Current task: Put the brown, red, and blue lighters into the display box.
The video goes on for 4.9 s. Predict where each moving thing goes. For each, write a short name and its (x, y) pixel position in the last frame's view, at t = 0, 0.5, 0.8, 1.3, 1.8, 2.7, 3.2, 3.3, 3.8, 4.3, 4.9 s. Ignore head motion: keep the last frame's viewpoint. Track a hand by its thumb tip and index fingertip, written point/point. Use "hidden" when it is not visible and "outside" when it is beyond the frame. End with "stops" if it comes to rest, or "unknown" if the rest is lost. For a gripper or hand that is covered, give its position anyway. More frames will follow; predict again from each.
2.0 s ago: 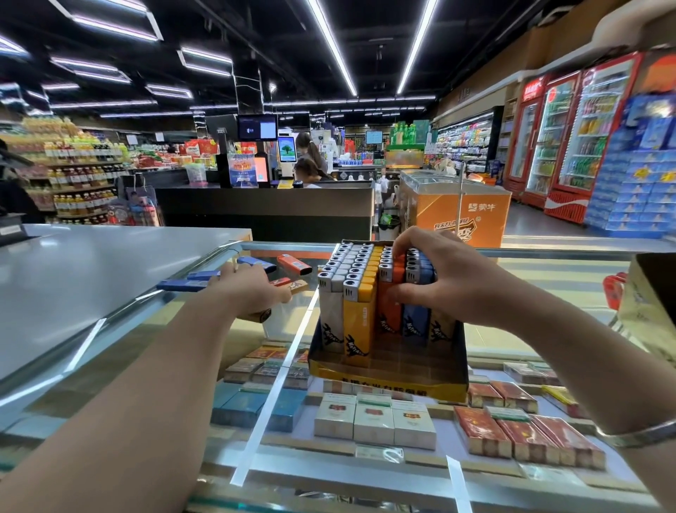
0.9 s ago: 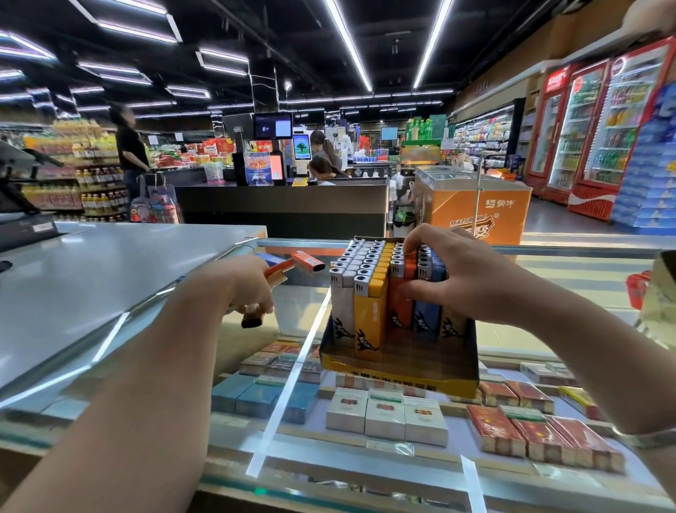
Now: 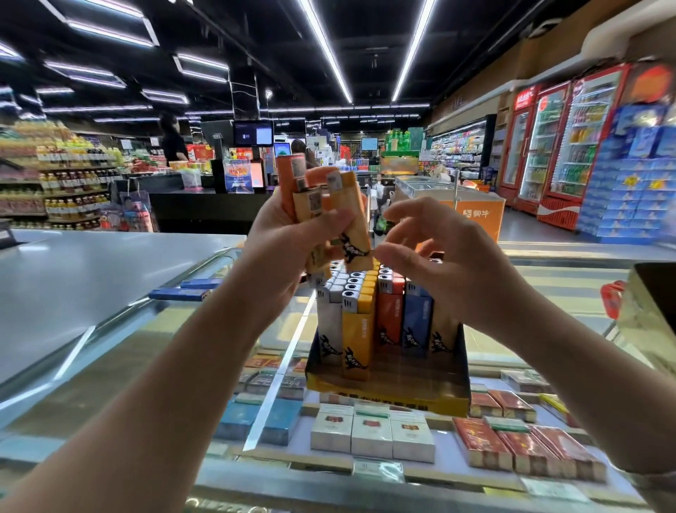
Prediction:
brown lighter: (351, 222) (405, 238) (423, 279) (435, 296) (443, 324) (449, 329) (449, 329) (449, 329) (449, 329) hidden hidden
brown lighter: (313, 233) (318, 232) (300, 238) (322, 228) (333, 239) (377, 226) (396, 209) (408, 218) (425, 313) (445, 326) (448, 339)
red lighter: (292, 188) (297, 187) (267, 191) (288, 194) (298, 200) (312, 204) (327, 209) (319, 207) (353, 254) (354, 254) (351, 247)
left hand: (351, 217)/(353, 192) (354, 199)/(350, 206) (307, 171)/(314, 202) (315, 194)/(330, 193) (326, 201)/(339, 200) (354, 220)/(353, 198) (355, 208)/(360, 229) (347, 205)/(353, 223) (373, 262)/(386, 262) (373, 263)/(386, 265) (379, 248)/(384, 255)
right hand: (379, 252)/(378, 216) (386, 261)/(389, 194) (400, 266)/(387, 239) (412, 292)/(408, 269) (415, 307)/(414, 296) (388, 269)/(395, 226) (412, 210)/(413, 195) (431, 201)/(430, 195) (402, 294)/(411, 281) (419, 308)/(430, 295) (417, 323)/(422, 308)

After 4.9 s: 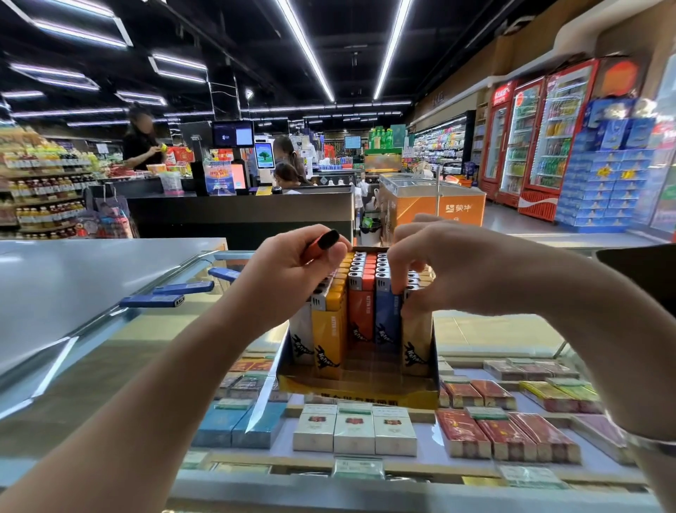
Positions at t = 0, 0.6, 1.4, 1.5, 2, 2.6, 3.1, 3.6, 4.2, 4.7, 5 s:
red lighter: (320, 245) (309, 230) (338, 220) (357, 212) (362, 296) (359, 315) stops
left hand: (347, 245)/(354, 252) (327, 221)/(302, 204) (330, 209)/(349, 238) (351, 241)/(358, 237) (348, 333)/(373, 264) (346, 324)/(372, 260) (213, 257)/(231, 233) (178, 295)/(182, 287) (192, 295)/(201, 284) (228, 273)/(231, 259) (220, 278)/(236, 268)
right hand: (386, 319)/(390, 303) (338, 274)/(342, 220) (351, 226)/(342, 199) (368, 206)/(366, 189) (351, 266)/(340, 249) (342, 295)/(341, 280) (352, 269)/(354, 273) stops

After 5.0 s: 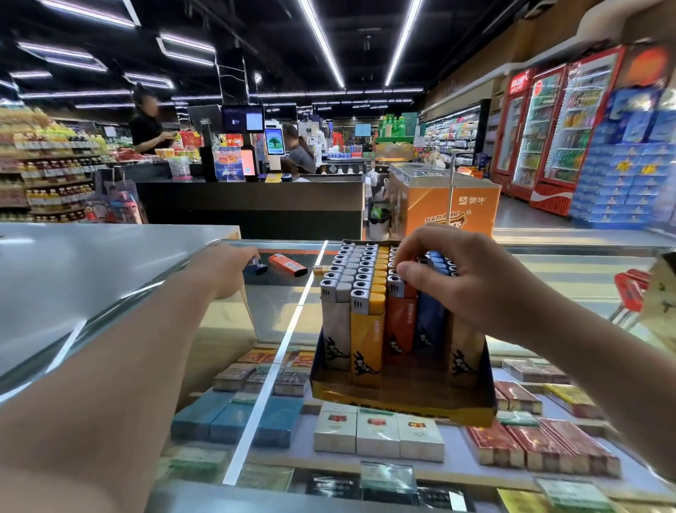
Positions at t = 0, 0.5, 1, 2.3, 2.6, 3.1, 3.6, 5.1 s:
blue lighter: (257, 267) (261, 279) (401, 186) (450, 307) (439, 321) (440, 326) (440, 326) hidden
blue lighter: hidden (238, 301) (374, 196) (398, 207) (388, 201) (410, 199) (442, 200) (449, 331)
blue lighter: hidden (226, 303) (336, 203) (334, 227) (322, 224) (328, 223) (347, 227) (351, 239)
left hand: (237, 269)/(253, 259) (274, 293)/(260, 286) (373, 157)/(364, 163) (354, 180)/(354, 183) (343, 173)/(341, 181) (362, 177)/(356, 173) (390, 175)/(380, 192) (351, 170)/(367, 209)
right hand: (392, 266)/(389, 270) (392, 266)/(389, 271) (396, 245)/(404, 207) (419, 276)/(423, 254) (412, 297)/(417, 280) (420, 269)/(439, 247) (446, 234)/(451, 185) (413, 300)/(396, 286)

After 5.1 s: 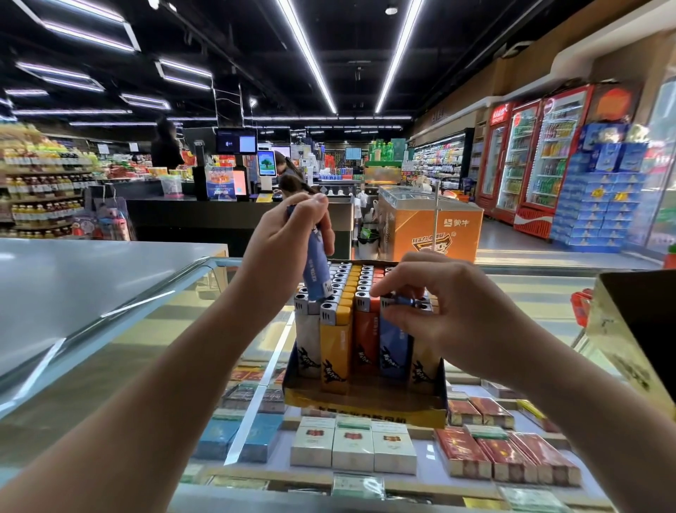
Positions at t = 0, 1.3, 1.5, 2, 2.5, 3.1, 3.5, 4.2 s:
blue lighter: (314, 257) (378, 256) (411, 253) (395, 334) (396, 344) (398, 351) (451, 349) (451, 349)
left hand: (322, 198)/(334, 231) (374, 250)/(363, 236) (379, 277)/(382, 235) (358, 355)/(398, 284) (357, 349)/(395, 278) (351, 355)/(382, 269) (376, 344)/(389, 261) (267, 286)/(292, 254)
right hand: (376, 313)/(359, 299) (398, 255)/(395, 231) (433, 228)/(425, 204) (375, 309)/(361, 296) (376, 326)/(365, 306) (390, 298)/(374, 270) (399, 290)/(398, 282) (413, 282)/(411, 279)

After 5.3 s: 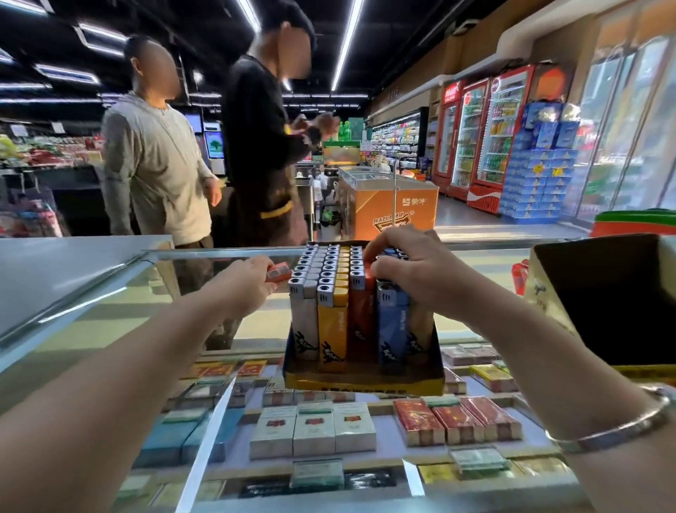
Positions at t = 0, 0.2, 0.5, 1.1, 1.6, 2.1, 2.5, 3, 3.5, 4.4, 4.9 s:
brown lighter: hidden hidden (268, 227) (294, 205) (418, 191) (429, 310) (425, 331) (427, 343) stops
red lighter: (278, 274) (276, 277) (249, 211) (252, 193) (251, 198) (277, 231) (286, 234) (301, 248) (331, 222) (363, 319) (364, 323)
left hand: (265, 282)/(272, 262) (267, 290)/(270, 283) (282, 225)/(288, 222) (304, 201)/(308, 168) (281, 187)/(301, 209) (295, 204)/(317, 229) (302, 211)/(326, 235) (318, 229)/(294, 199) (328, 218)/(307, 206) (348, 339)/(368, 268) (353, 333)/(365, 263)
right hand: (360, 261)/(360, 263) (359, 263)/(358, 262) (359, 264)/(358, 263) (322, 278)/(284, 234) (438, 146)/(433, 146) (410, 289)/(406, 272) (404, 309)/(409, 297) (357, 281)/(362, 258) (356, 236)/(355, 217) (346, 287)/(332, 274) (346, 270)/(343, 267)

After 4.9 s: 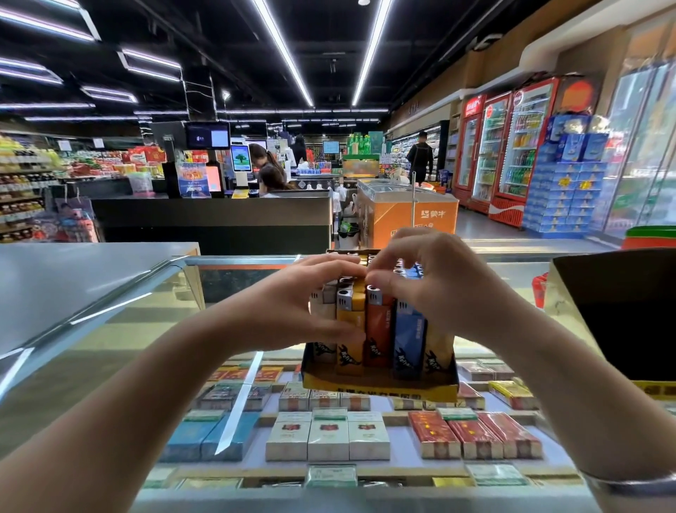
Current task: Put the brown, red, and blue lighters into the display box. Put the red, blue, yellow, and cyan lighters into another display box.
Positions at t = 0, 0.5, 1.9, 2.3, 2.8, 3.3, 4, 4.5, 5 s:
yellow display box of lighters: (380, 344) (382, 340) (213, 335) (216, 324) stops
empty yellow display box: (617, 317) (617, 317) (617, 317) (617, 317) (617, 317) outside (468, 294) (467, 301) (455, 306)
blue lighter: (409, 340) (410, 338) (226, 329) (210, 328) (210, 328) hidden hidden hidden hidden
brown lighter: (438, 348) (440, 341) (252, 327) (241, 326) (241, 326) hidden hidden hidden hidden
red lighter: (379, 326) (378, 328) (194, 326) (180, 322) (180, 322) hidden hidden hidden hidden
left hand: (369, 337)/(381, 271) (349, 264)/(338, 251) (174, 268)/(173, 258) (179, 241)/(177, 212) (477, 285)/(486, 268) (642, 331)/(595, 290) (424, 310)/(416, 281) (424, 316)/(410, 265) (409, 318)/(398, 266)
right hand: (362, 277)/(360, 274) (448, 358)/(405, 308) (226, 356)/(252, 280) (249, 361)/(266, 285) (546, 278)/(529, 275) outside (497, 276)/(505, 267) (660, 398)/(647, 344) (628, 381)/(626, 339)

